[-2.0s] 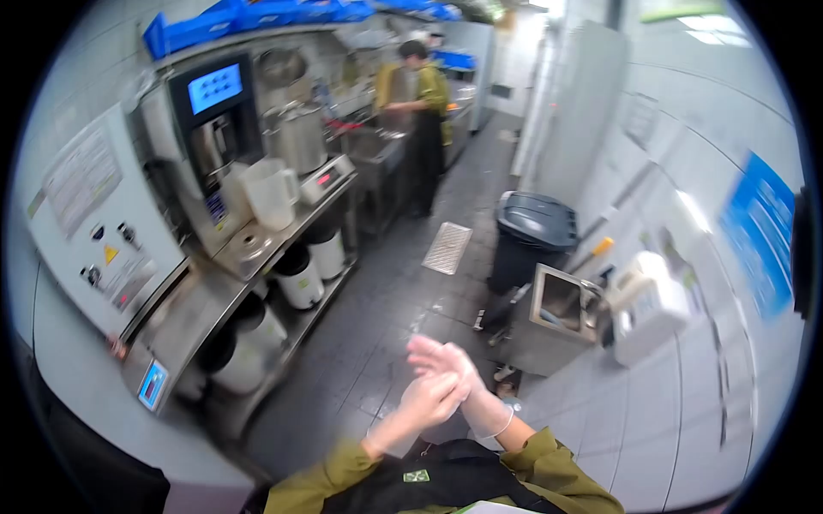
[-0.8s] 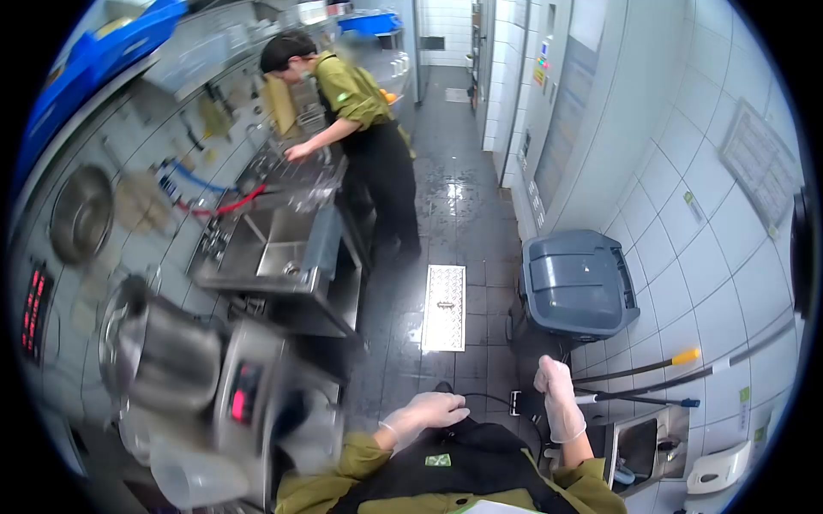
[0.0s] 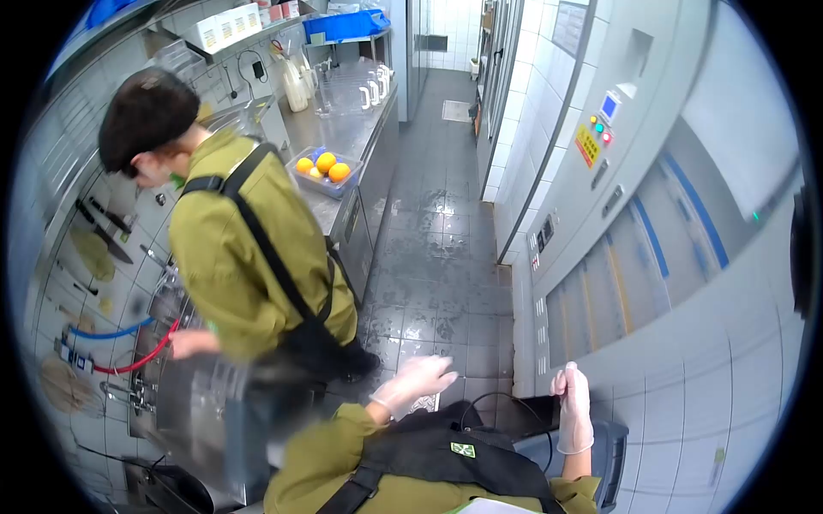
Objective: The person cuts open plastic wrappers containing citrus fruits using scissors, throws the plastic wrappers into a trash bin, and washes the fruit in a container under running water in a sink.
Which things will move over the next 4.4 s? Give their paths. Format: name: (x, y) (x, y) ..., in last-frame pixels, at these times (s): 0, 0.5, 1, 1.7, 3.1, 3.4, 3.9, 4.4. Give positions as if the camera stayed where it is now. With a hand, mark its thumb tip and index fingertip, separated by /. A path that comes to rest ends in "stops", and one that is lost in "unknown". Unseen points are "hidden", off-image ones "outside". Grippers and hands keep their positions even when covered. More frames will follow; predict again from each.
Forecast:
clear plastic fruit container: (324, 173) (324, 173) (324, 173) (315, 149) (303, 156) (317, 158) stops
red and yellow scissors: hidden hidden hidden (293, 33) hidden (282, 32) (335, 99) (324, 66)
left hand: (455, 377)/(449, 363) (436, 189)/(427, 189) (339, 152)/(319, 147) (317, 143)/(311, 147) (309, 138)/(305, 140) (318, 142)/(302, 145) (332, 112)/(339, 112) (335, 74)/(329, 77)
right hand: (573, 363)/(565, 386) (502, 170)/(502, 177) (371, 129)/(370, 133) (313, 131)/(311, 135) (275, 37)/(274, 36) (280, 40)/(279, 41) (346, 90)/(345, 92) (328, 86)/(325, 87)

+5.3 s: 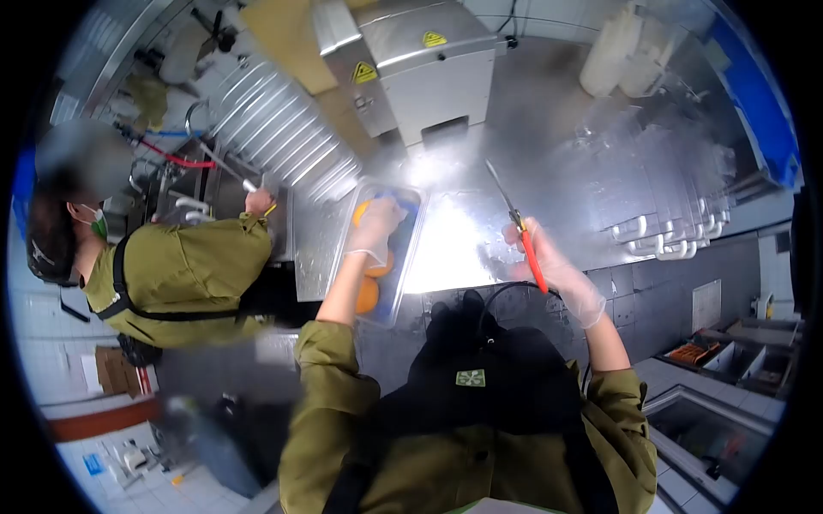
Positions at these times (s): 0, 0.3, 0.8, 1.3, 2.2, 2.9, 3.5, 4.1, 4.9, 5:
red and yellow scissors: (519, 227) (466, 235) (446, 215) (456, 207) (374, 203) (473, 187) (449, 187) (420, 190) (374, 160) (385, 145)
blue plastic wrapper: hidden (395, 220) (393, 239) (375, 233) (374, 211) (415, 162) stops
blue plastic wrapper: hidden hidden hidden hidden hidden (382, 191) (392, 209) (378, 219) (389, 193) (379, 200)
green lime: hidden hidden hidden (383, 237) hidden (403, 228) stops
left hand: (403, 212)/(394, 213) (377, 224)/(376, 224) (383, 237)/(384, 237) (355, 225)/(358, 216) (347, 204)/(353, 204) (360, 183)/(370, 183) (369, 203)/(376, 201) (344, 205)/(358, 203) (347, 217)/(344, 206) (355, 215)/(351, 201)
right hand: (502, 271)/(507, 237) (474, 277)/(480, 218) (473, 248)/(461, 191) (449, 233)/(449, 209) (387, 208)/(389, 206) (472, 195)/(475, 196) (437, 200)/(440, 198) (405, 208)/(406, 210) (383, 172)/(383, 180) (388, 159)/(391, 168)

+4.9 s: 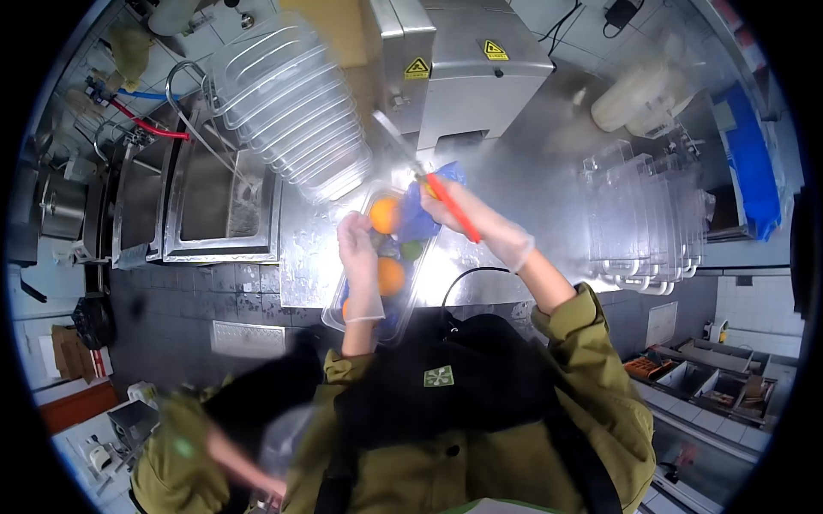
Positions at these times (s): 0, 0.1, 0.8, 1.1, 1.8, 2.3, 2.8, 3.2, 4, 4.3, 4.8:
red and yellow scissors: (427, 182) (451, 173) (461, 205) (429, 212) (453, 213) (441, 222) (440, 232) (474, 220) (510, 259) (508, 272) (503, 283)
blue plastic wrapper: (417, 212) (399, 214) (470, 169) stops
blue plastic wrapper: hidden hidden hidden hidden (398, 222) (363, 232) (375, 238) (365, 226) (418, 183) (427, 168) (416, 167)
green lime: hidden hidden hidden hidden hidden (371, 229) (385, 242) (392, 227) (421, 231) stops
left hand: (361, 229)/(356, 215) (369, 228)/(365, 211) (408, 231)/(411, 215) (406, 229)/(408, 220) (391, 214)/(393, 211) (337, 215)/(346, 208) (372, 224)/(367, 213) (358, 213)/(357, 208) (411, 172)/(407, 165) (430, 150)/(424, 137) (400, 255)/(408, 250)
right hand: (425, 194)/(421, 201) (438, 183)/(436, 191) (458, 205)/(455, 204) (419, 226)/(436, 205) (443, 219)/(445, 212) (431, 226)/(436, 224) (446, 259)/(462, 221) (465, 243)/(481, 227) (500, 270)/(509, 263) (499, 282)/(505, 275) (493, 293)/(497, 282)

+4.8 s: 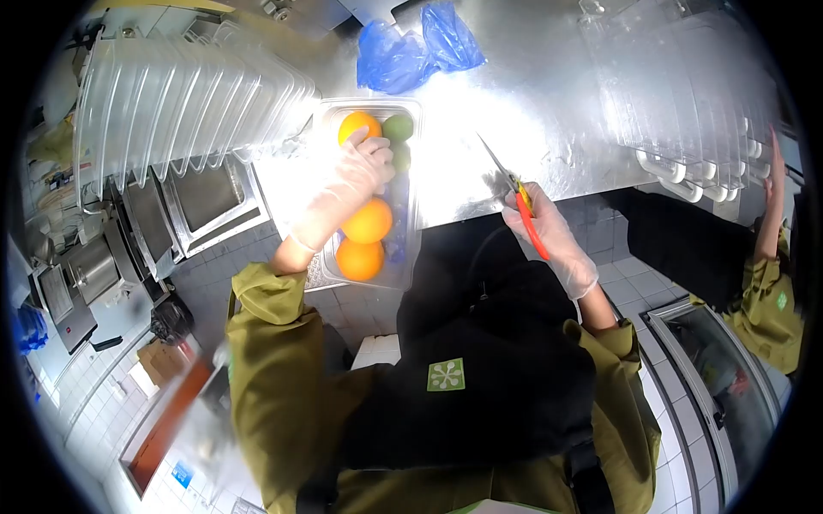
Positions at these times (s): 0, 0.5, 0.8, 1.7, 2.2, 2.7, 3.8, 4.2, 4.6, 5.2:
red and yellow scissors: (518, 194) (461, 193) (447, 177) (448, 149) (439, 146) (439, 154) (408, 184) (430, 170) (370, 173) (416, 139)
blue plastic wrapper: hidden (371, 199) (375, 208) (395, 193) (348, 197) (363, 215) (370, 200) (345, 178) (332, 175) (351, 163)
green lime: hidden (364, 202) (380, 220) (406, 198) (347, 205) (364, 223) (362, 191) (361, 180) (356, 179) (347, 178)
left hand: (373, 183)/(381, 175) (336, 170)/(349, 167) (339, 200)/(340, 177) (325, 251)/(315, 243) (295, 200)/(309, 181) (322, 201)/(332, 194) (362, 205)/(364, 194) (312, 180)/(320, 172) (284, 182)/(305, 158) (312, 199)/(309, 199)
right hand: (503, 213)/(512, 192) (434, 225)/(439, 186) (406, 213)/(399, 179) (417, 186)/(397, 176) (397, 185)/(390, 186) (400, 198)/(405, 178) (425, 205)/(438, 149) (450, 197)/(458, 149) (361, 216)/(348, 146) (387, 171)/(382, 152)

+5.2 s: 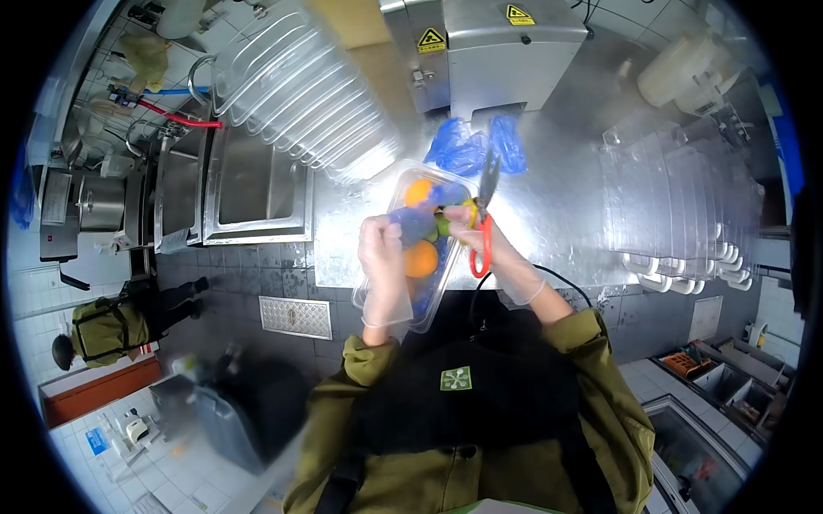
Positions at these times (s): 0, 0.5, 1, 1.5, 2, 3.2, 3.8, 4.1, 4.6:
red and yellow scissors: (481, 209) (539, 227) (551, 249) (528, 243) (499, 241) (480, 215) (515, 237) (509, 246) (515, 235)
blue plastic wrapper: (424, 213) (463, 157) (449, 145) stops
left hand: (400, 225)/(399, 223) (444, 159)/(439, 153) (449, 229)/(447, 221) (442, 235)/(440, 228) (445, 242)/(445, 241) (453, 237)/(455, 220) (433, 237)/(436, 222) (433, 237)/(437, 222) (447, 237)/(448, 229)
right hand: (454, 226)/(451, 212) (511, 228)/(509, 234) (523, 246)/(521, 248) (501, 249)/(499, 246) (480, 253)/(487, 243) (463, 236)/(456, 219) (515, 265)/(528, 224) (507, 290)/(514, 244) (531, 284)/(539, 218)

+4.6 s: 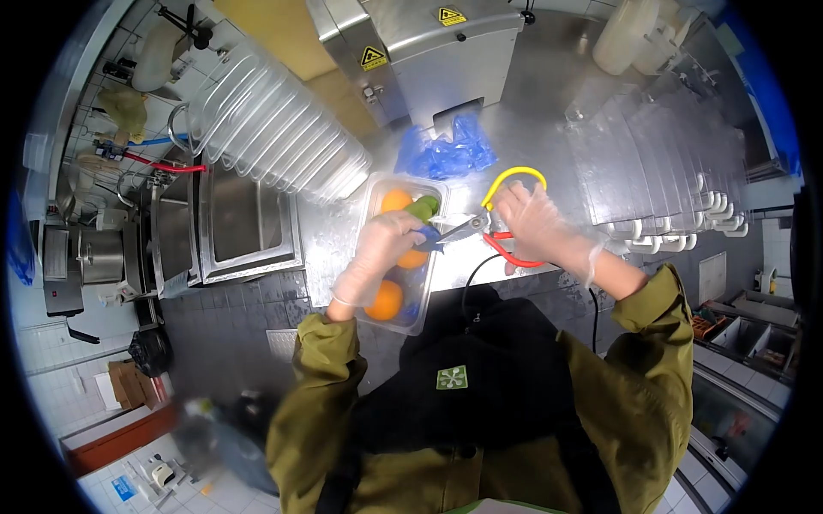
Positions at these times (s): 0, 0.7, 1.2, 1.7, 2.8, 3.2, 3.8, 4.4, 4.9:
red and yellow scissors: (484, 222) (456, 234) (437, 235) (444, 232) (533, 262) (516, 253) (450, 249) (421, 268) (508, 233)
blue plastic wrapper: (426, 238) (420, 236) (393, 215) (397, 215) (433, 151) stops
blue plastic wrapper: hidden hidden hidden hidden hidden hidden (398, 245) (380, 259) (423, 148)
green lime: hidden hidden hidden hidden hidden hidden (403, 259) (408, 282) (408, 282)
left hand: (419, 236)/(418, 228) (408, 221)/(411, 214) (367, 228)/(390, 219) (372, 220)/(379, 211) (398, 194)/(396, 197) (415, 277)/(407, 279) (384, 249)/(389, 250) (371, 254)/(366, 246) (408, 146)/(397, 131)
right hand: (509, 266)/(504, 201) (460, 255)/(475, 228) (434, 256)/(453, 244) (444, 259)/(466, 242) (521, 284)/(538, 269) (506, 283)/(529, 255) (439, 283)/(446, 253) (417, 280)/(411, 250) (488, 246)/(492, 227)

